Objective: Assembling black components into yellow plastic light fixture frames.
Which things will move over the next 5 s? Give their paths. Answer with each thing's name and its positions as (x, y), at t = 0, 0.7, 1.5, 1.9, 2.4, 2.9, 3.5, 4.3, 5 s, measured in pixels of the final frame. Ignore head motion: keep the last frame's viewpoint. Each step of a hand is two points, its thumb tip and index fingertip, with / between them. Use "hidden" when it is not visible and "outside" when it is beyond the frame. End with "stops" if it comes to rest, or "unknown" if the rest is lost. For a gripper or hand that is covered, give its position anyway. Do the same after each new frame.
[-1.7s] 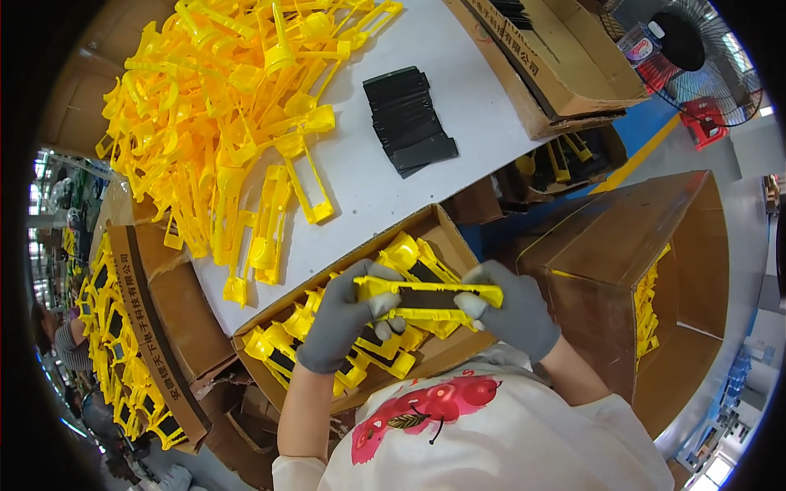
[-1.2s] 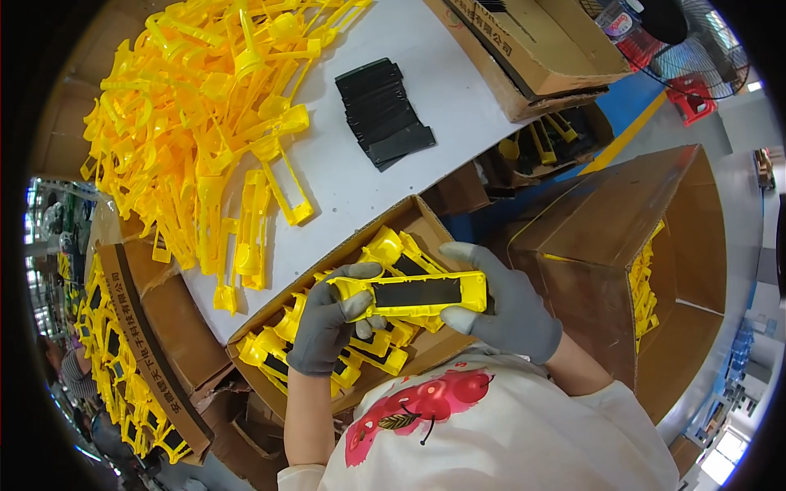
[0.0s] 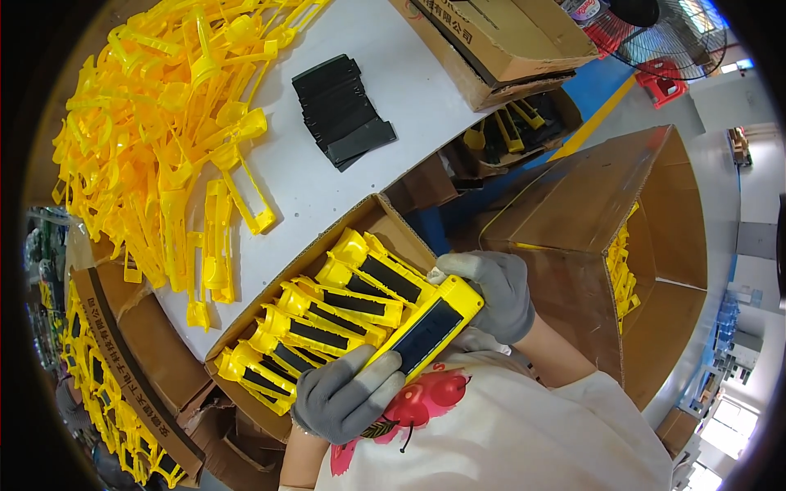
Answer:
yellow frame with black panel: (424, 334) (415, 331) (375, 290) (376, 282) stops
yellow plastic frame: hidden hidden hidden hidden hidden (224, 207) (222, 209) (319, 298) (360, 340)
black rectangular panel: (361, 140) (361, 140) (361, 140) (361, 140) (361, 140) (348, 154) (370, 170) (343, 292) (380, 307)
left hand: (384, 380)/(395, 372) (377, 365)/(372, 356) (350, 282)/(342, 255) (394, 256)/(377, 219) (272, 138)/(252, 129) (236, 270)/(211, 253) (225, 241)/(215, 245) (304, 318)/(308, 294) (348, 346)/(347, 326)
right hand: (432, 300)/(440, 267) (445, 307)/(442, 284) (444, 273)/(440, 241) (451, 274)/(451, 247) (393, 156)/(390, 140) (357, 155)/(354, 137) (362, 164)/(372, 145) (364, 278)/(366, 262) (405, 324)/(414, 303)

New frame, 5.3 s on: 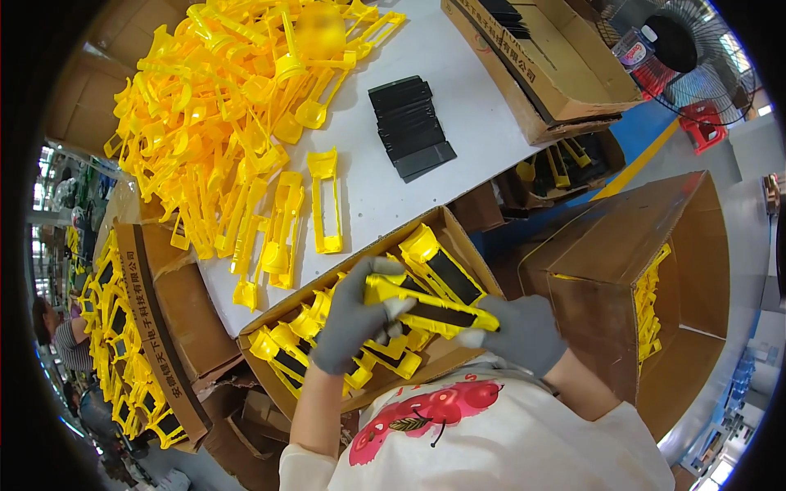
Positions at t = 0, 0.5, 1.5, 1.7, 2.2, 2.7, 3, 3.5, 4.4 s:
yellow plastic frame: (430, 309) (434, 320) (434, 320) (434, 320) (434, 320) (436, 304) (458, 269) (446, 280) (448, 280)
black rectangular panel: (440, 315) (437, 320) (437, 320) (437, 320) (437, 320) (436, 310) (458, 277) (452, 286) (452, 286)
yellow plastic frame: (327, 201) (327, 201) (382, 281) (386, 284) (400, 309) (317, 300) (361, 310) (417, 304) (412, 300)
black rectangular panel: (425, 161) (422, 163) (398, 283) (395, 289) (355, 294) (322, 298) (365, 312) (425, 310) (415, 302)
yellow plastic frame: (282, 226) (282, 226) (282, 226) (282, 226) (282, 226) (282, 226) (282, 226) (282, 226) (292, 204)
left hand: (411, 300)/(400, 279) (330, 185)/(338, 147) (354, 303)/(358, 280) (361, 312)/(365, 287) (370, 324)/(374, 303) (290, 324)/(288, 312) (328, 304)/(327, 285) (391, 285)/(376, 258) (275, 248)/(277, 220)
right hand: (465, 326)/(480, 309) (444, 162)/(443, 143) (419, 279)/(425, 261) (418, 285)/(428, 270) (434, 295)/(442, 257) (446, 310)/(454, 248) (469, 263)/(464, 226) (457, 271)/(445, 253) (447, 172)/(455, 157)

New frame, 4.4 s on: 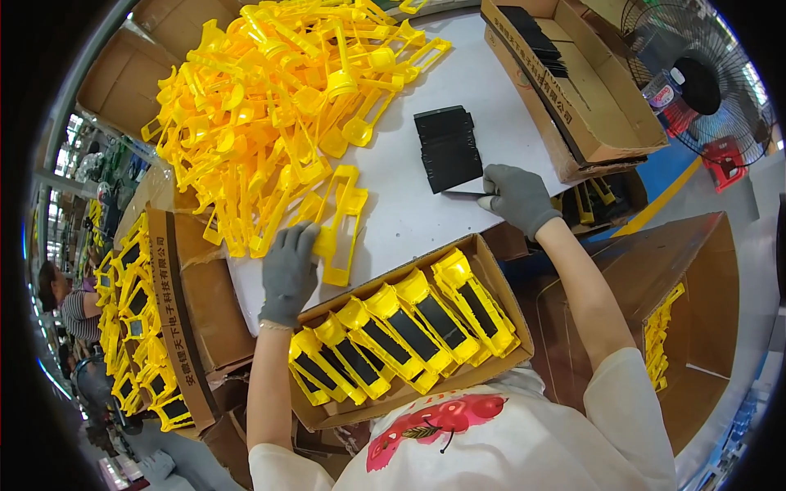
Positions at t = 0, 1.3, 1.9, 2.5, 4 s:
yellow plastic frame: (334, 215) (430, 292) (439, 335) (419, 335) hidden
black rectangular panel: (468, 188) (445, 298) (434, 319) (425, 335) hidden
yellow plastic frame: (345, 239) (345, 239) (345, 239) (345, 239) (415, 294)
black rectangular panel: hidden (458, 184) (458, 184) (458, 184) (426, 303)
left hand: (312, 255)/(318, 228) (396, 313)/(405, 289) (413, 347)/(417, 328) (392, 334)/(395, 325) (378, 319)/(383, 296)
right hand: (484, 201)/(493, 188) (471, 291)/(476, 279) (470, 331)/(481, 290) (483, 315)/(488, 290) (450, 299)/(457, 284)

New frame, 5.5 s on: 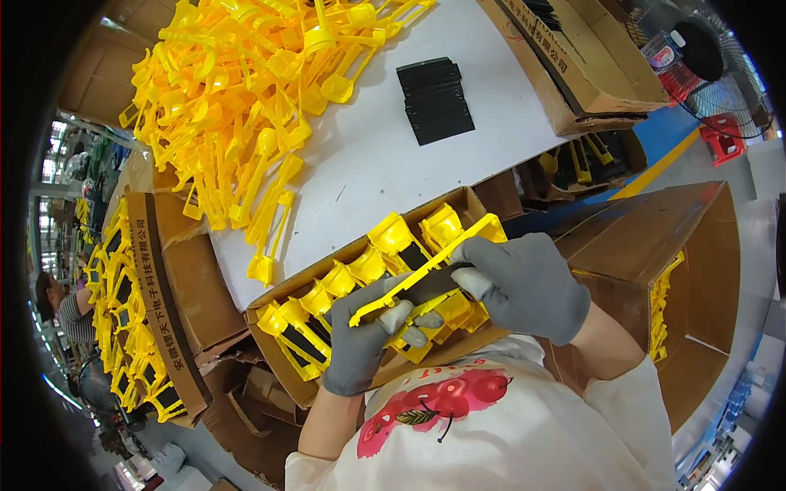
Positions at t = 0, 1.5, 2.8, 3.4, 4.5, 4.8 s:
yellow plastic frame: (424, 273) (380, 296) hidden hidden hidden hidden
black rectangular panel: (430, 286) (387, 302) hidden hidden hidden hidden
yellow plastic frame: (271, 238) (271, 238) (332, 228) (385, 244) (397, 244) (399, 247)
black rectangular panel: (445, 131) (445, 131) (448, 130) (393, 251) (397, 265) (402, 267)
left hand: (405, 311)/(404, 281) (360, 289)/(347, 272) (301, 261)/(300, 242) (370, 261)/(373, 240) (378, 260)/(383, 242) (381, 268)/(387, 247)
right hand: (457, 280)/(461, 260) (421, 269)/(406, 235) (468, 141)/(465, 120) (438, 224)/(436, 218) (447, 234)/(438, 219) (449, 236)/(441, 223)

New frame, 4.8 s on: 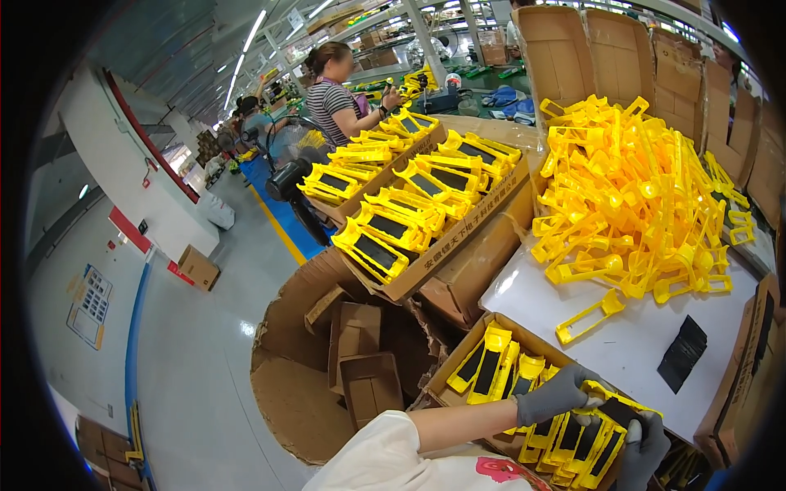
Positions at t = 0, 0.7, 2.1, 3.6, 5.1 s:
yellow plastic frame: (618, 403) (606, 406) (604, 408) (557, 448) hidden
black rectangular panel: (620, 412) (612, 417) (597, 418) hidden hidden
left hand: (603, 402)/(613, 396) (601, 410)/(609, 400) (574, 400)/(588, 391) (537, 443)/(545, 436) (591, 305)/(591, 276)
right hand: (637, 423)/(640, 414) (630, 424)/(632, 423) (611, 430)/(618, 428) (569, 464)/(577, 456) (667, 395)/(668, 401)

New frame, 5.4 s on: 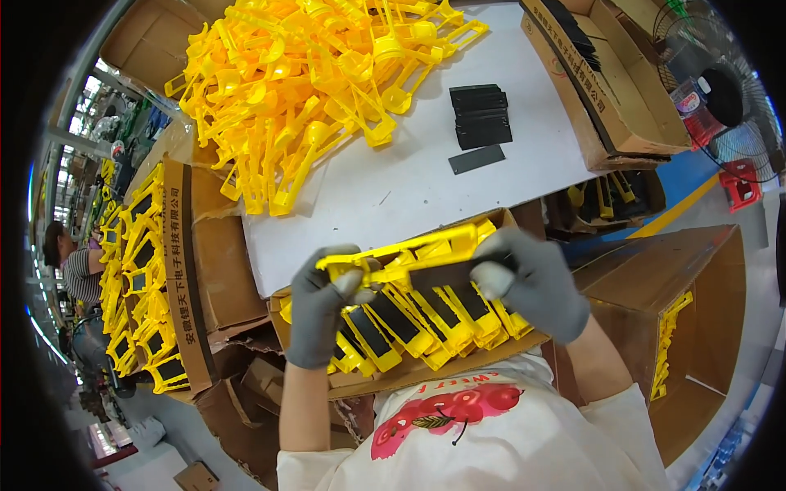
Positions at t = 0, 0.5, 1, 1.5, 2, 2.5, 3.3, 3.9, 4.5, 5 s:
yellow plastic frame: (399, 255) (440, 282) (429, 276) (413, 343) (344, 326) hidden hidden hidden hidden hidden
black rectangular panel: (448, 274) (453, 292) (450, 283) (393, 311) (350, 330) hidden hidden hidden hidden hidden
yellow plastic frame: hidden hidden hidden hidden hidden hidden (452, 155) (429, 174) (436, 246) (448, 262)
black rectangular panel: (476, 160) (476, 160) (476, 160) (476, 160) (476, 160) (476, 160) (485, 161) (464, 175) (462, 251) (462, 268)
left hand: (356, 273)/(358, 255) (402, 305)/(407, 285) (416, 298)/(417, 281) (397, 347)/(398, 333) (320, 316)/(312, 292) (388, 109)/(378, 79) (400, 135)/(399, 111) (410, 164)/(404, 143) (399, 271)/(405, 255) (413, 288)/(420, 271)
right hand: (479, 268)/(482, 255) (473, 291)/(483, 280) (464, 289)/(481, 264) (451, 340)/(468, 325) (470, 291)/(471, 258) (486, 210)/(490, 194) (506, 160)/(505, 148) (468, 179)/(468, 162) (488, 242)/(485, 234) (478, 263)/(490, 252)

